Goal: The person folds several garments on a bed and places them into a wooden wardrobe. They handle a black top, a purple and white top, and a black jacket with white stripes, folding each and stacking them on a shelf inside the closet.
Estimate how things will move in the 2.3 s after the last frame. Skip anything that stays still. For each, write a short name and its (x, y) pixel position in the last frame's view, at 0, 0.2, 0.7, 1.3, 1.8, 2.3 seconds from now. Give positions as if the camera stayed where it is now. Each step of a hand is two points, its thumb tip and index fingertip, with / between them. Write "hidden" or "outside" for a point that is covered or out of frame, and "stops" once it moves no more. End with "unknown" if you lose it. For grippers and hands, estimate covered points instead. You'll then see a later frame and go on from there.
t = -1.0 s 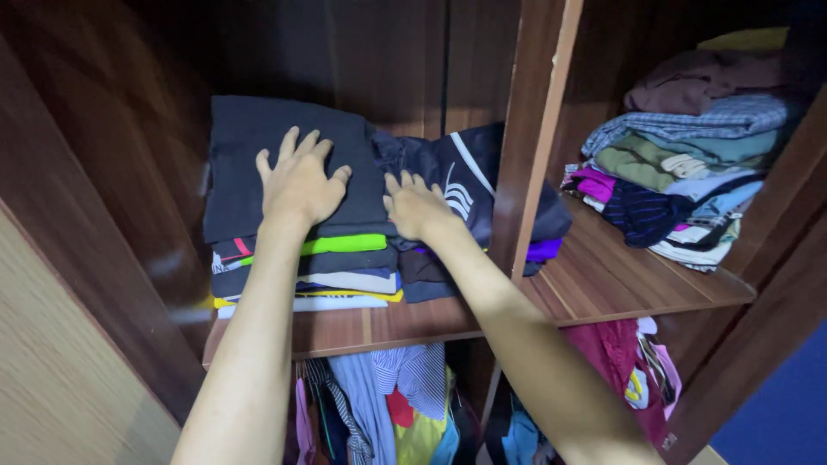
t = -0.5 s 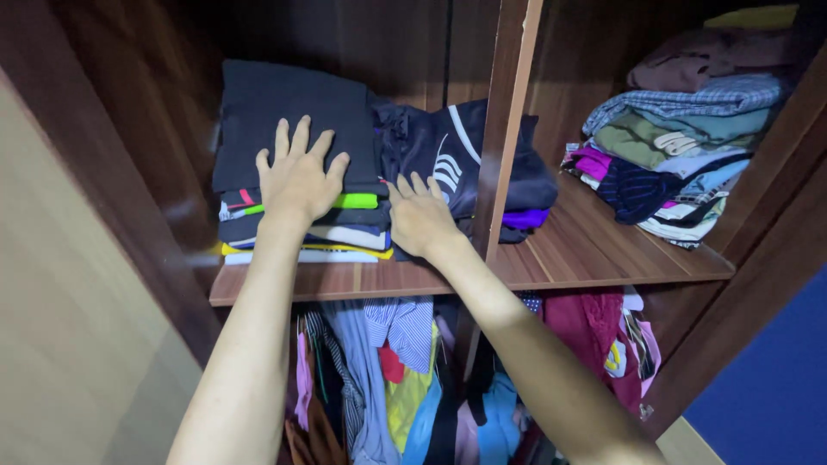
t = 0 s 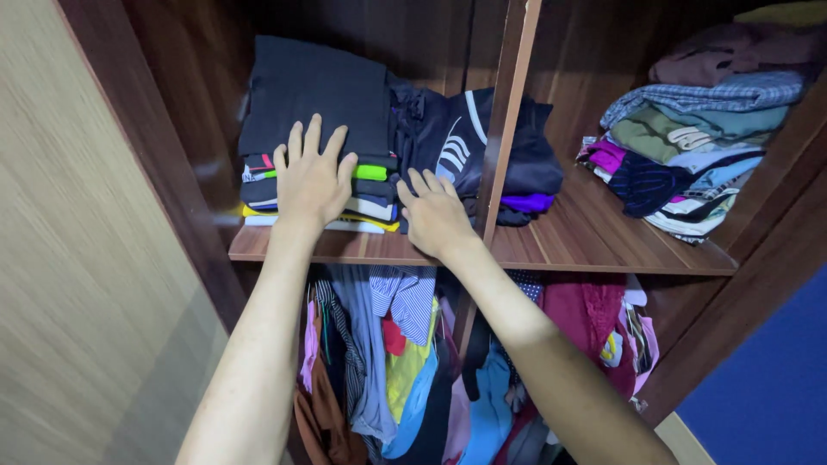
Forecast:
left hand: (352, 154)/(344, 131) (355, 168)/(341, 137) (360, 191)/(334, 157) (362, 265)/(331, 232) (370, 346)/(340, 310) (367, 385)/(334, 349)
right hand: (405, 209)/(399, 183) (409, 215)/(399, 187) (409, 219)/(409, 201) (412, 268)/(429, 245) (431, 342)/(448, 312) (453, 368)/(466, 333)

